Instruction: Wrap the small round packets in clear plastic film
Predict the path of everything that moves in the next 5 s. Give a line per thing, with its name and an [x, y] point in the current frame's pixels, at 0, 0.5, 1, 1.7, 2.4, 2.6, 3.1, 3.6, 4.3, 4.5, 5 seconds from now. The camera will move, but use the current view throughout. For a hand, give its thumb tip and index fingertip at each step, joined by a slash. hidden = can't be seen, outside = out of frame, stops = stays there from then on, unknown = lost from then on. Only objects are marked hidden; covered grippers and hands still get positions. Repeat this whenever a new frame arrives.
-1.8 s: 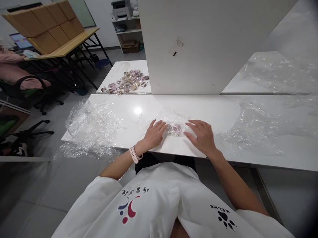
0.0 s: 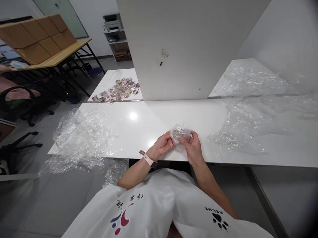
film-wrapped bundle of round packets: [180, 134] [246, 65] hidden hidden hidden hidden hidden hidden hidden hidden hidden
clear plastic film sheet: [234, 136] [234, 136] [234, 136] [237, 115] [163, 122] [170, 124] [156, 139] [173, 98] [173, 138] [165, 135] [165, 135]
left hand: [176, 131]/[177, 130] [150, 146]/[151, 139] [151, 145]/[152, 138] [161, 142]/[160, 134] [146, 123]/[153, 119] [136, 125]/[142, 124] [105, 109]/[115, 115] [124, 79]/[122, 85] [167, 137]/[165, 125] [166, 142]/[162, 130] [130, 99]/[123, 90]
right hand: [180, 137]/[186, 131] [244, 69]/[245, 66] unknown

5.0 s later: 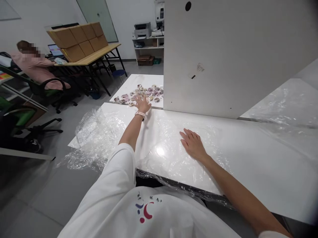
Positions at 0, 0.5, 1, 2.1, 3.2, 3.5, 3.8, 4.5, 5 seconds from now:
clear plastic film sheet: [179, 155] [179, 155] [179, 155] [179, 155] [179, 155] [179, 155] [191, 154] [191, 149] [189, 157]
pink round packet: hidden hidden hidden hidden [180, 161] [179, 166] [177, 164] [177, 160] [174, 174]
gold round packet: hidden hidden hidden hidden hidden [195, 172] [197, 171] [197, 168] [196, 182]
right hand: [182, 140]/[179, 133] [183, 139]/[179, 132] [183, 139]/[180, 133] [183, 140]/[181, 133] [198, 166]/[191, 159] [194, 199]/[191, 178] [211, 197]/[203, 191] [206, 175]/[202, 163] [208, 190]/[197, 179]

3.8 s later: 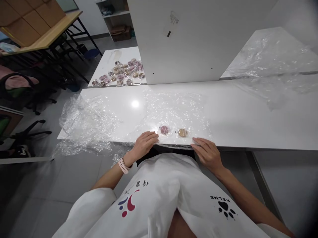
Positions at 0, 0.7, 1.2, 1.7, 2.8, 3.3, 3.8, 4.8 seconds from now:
clear plastic film sheet: [176, 120] [176, 116] [175, 123] [176, 119] [172, 120] [172, 121] [174, 115] [225, 100]
pink round packet: [164, 130] [164, 128] [163, 139] [163, 129] [163, 125] [164, 121] [170, 110] hidden
gold round packet: [183, 133] [182, 130] [182, 141] [180, 131] [178, 125] [178, 122] [181, 118] hidden
left hand: [154, 143]/[159, 141] [158, 124]/[162, 121] [158, 140]/[163, 137] [160, 133]/[162, 124] [158, 130]/[160, 125] [155, 120]/[160, 114] [164, 111]/[170, 109] [160, 127]/[161, 123]
right hand: [195, 149]/[189, 146] [189, 132]/[186, 124] [191, 143]/[182, 138] [188, 136]/[186, 127] [186, 131]/[183, 126] [189, 119]/[187, 118] [184, 127]/[186, 121] [221, 101]/[224, 97]

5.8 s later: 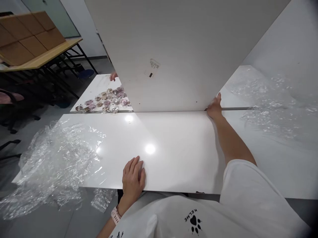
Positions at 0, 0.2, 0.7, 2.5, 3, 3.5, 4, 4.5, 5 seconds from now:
clear plastic film sheet: hidden [270, 115] [222, 150] [161, 136] [157, 170] [149, 162] [162, 155] stops
left hand: [141, 170]/[143, 163] [141, 170]/[143, 162] [145, 167]/[145, 159] [77, 174]/[73, 174] [106, 184]/[107, 173] [97, 177]/[95, 162] [127, 109]/[117, 101] [120, 117]/[122, 113] unknown
right hand: [209, 105]/[212, 95] [237, 117]/[249, 109] [174, 165]/[171, 164] [232, 134]/[223, 132] [194, 177]/[187, 169] [166, 142]/[163, 132] [152, 170]/[146, 159] stops

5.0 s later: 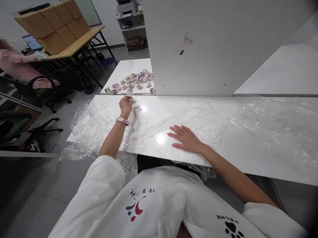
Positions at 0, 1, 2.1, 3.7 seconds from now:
pink round packet: hidden [183, 145] [181, 138] [184, 133]
right hand: [173, 145]/[168, 135] [198, 171]/[192, 163] [184, 139]/[178, 130] [191, 133]/[189, 137]

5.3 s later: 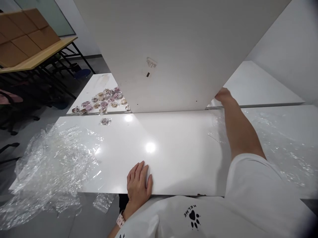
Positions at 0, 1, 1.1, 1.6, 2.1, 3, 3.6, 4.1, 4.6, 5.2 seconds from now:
clear plastic film sheet: [234, 129] [241, 144] [236, 146] [213, 152] [157, 157] [159, 158] [159, 158] [159, 158] [159, 158] [158, 154]
left hand: [148, 176]/[149, 166] [158, 169]/[161, 167] [162, 164]/[164, 163] [176, 162]/[175, 160] [126, 157]/[119, 146] [110, 122]/[109, 119] [130, 113]/[130, 112] [160, 173]/[162, 160] [137, 196]/[143, 191] [134, 158]/[135, 148]

